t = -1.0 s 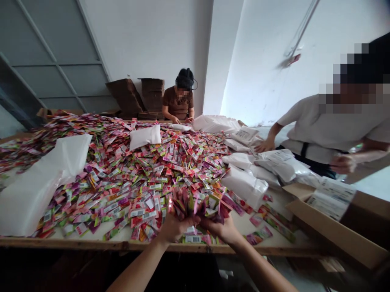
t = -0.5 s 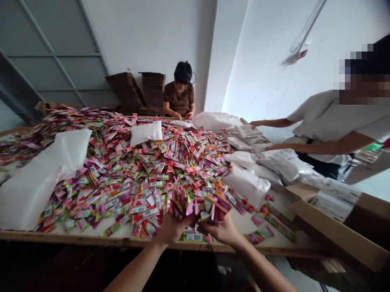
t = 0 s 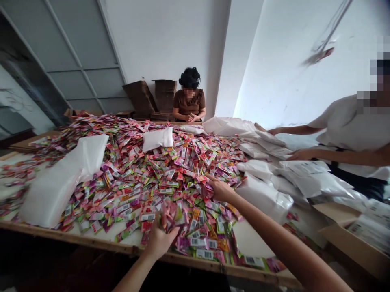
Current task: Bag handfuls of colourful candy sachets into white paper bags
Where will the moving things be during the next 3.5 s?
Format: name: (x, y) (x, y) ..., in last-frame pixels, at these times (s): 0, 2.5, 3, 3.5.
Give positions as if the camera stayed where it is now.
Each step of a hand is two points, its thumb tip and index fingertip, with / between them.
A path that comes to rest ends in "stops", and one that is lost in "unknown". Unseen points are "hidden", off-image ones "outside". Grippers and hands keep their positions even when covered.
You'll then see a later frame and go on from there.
bunch of colourful candy sachets: (166, 217) hidden (228, 233) (247, 255)
white padded bag: hidden outside (166, 197) (198, 220)
left hand: (175, 223)/(172, 217) outside (161, 224)/(172, 218) (231, 245)/(233, 250)

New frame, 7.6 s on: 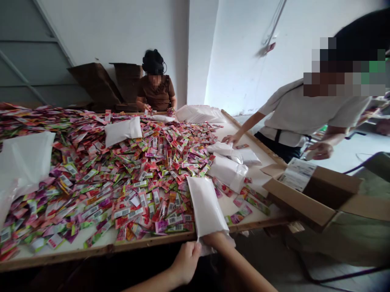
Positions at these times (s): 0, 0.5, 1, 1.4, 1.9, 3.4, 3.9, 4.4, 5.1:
white padded bag: (207, 211) (209, 214) (207, 218) (203, 208) (200, 218) (237, 152) stops
left hand: (202, 238)/(199, 255) (195, 232)/(196, 242) (182, 224)/(186, 220) (191, 223)/(194, 225) (194, 218)/(198, 216) (139, 175)/(136, 172) (144, 165)/(144, 163) (165, 167)/(163, 165) (186, 169)/(181, 166)

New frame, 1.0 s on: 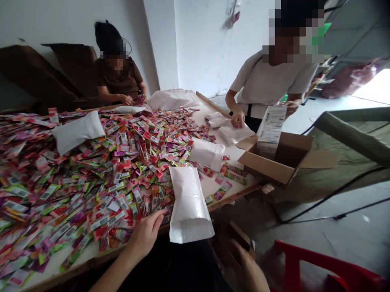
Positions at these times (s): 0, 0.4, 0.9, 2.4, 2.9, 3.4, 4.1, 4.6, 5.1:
white padded bag: (189, 204) (185, 196) (182, 207) (211, 134) stops
left hand: (163, 219)/(168, 213) (173, 214)/(177, 215) (171, 211)/(178, 207) (109, 180)/(105, 178) (112, 168)/(112, 166) (140, 164)/(137, 162) (163, 161)/(158, 159) (174, 172)/(172, 167) (156, 166)/(151, 162)
right hand: (235, 255)/(229, 236) (203, 211)/(201, 216) (195, 201)/(189, 206) (152, 158)/(153, 156) (176, 164)/(172, 162) (178, 167)/(175, 167) (183, 164)/(183, 162) (177, 154)/(177, 152) (172, 159)/(176, 156)

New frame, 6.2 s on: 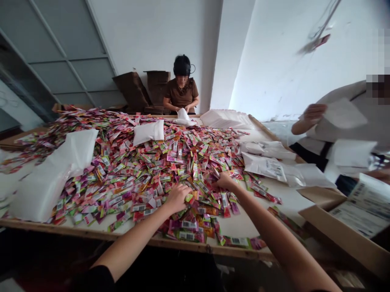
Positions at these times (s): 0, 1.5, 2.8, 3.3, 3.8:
bunch of colourful candy sachets: (204, 186) (240, 199) (218, 207) (220, 214) (225, 226)
left hand: (186, 200)/(191, 193) (179, 196)/(180, 187) (203, 210)/(207, 192) (212, 223)/(211, 214) (213, 242)/(213, 232)
right hand: (214, 185)/(217, 183) (232, 204)/(234, 201) (223, 214)/(228, 218) unknown

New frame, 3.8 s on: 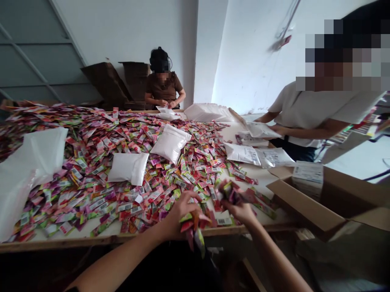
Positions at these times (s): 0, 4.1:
bunch of colourful candy sachets: (210, 209) (190, 215)
left hand: (200, 225)/(200, 216) (175, 213)/(178, 216)

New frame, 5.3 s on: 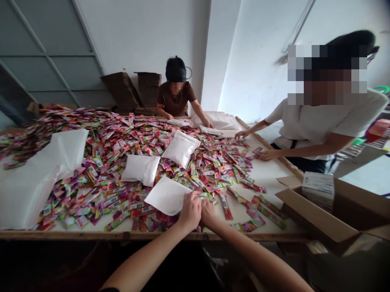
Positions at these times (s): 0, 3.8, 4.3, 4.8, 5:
white padded bag: (169, 196) (220, 202) (231, 201) (217, 198) (214, 197)
right hand: (198, 211)/(198, 207) (212, 207)/(212, 205) (224, 210)/(220, 204) (206, 215)/(204, 211) (203, 211)/(203, 212)

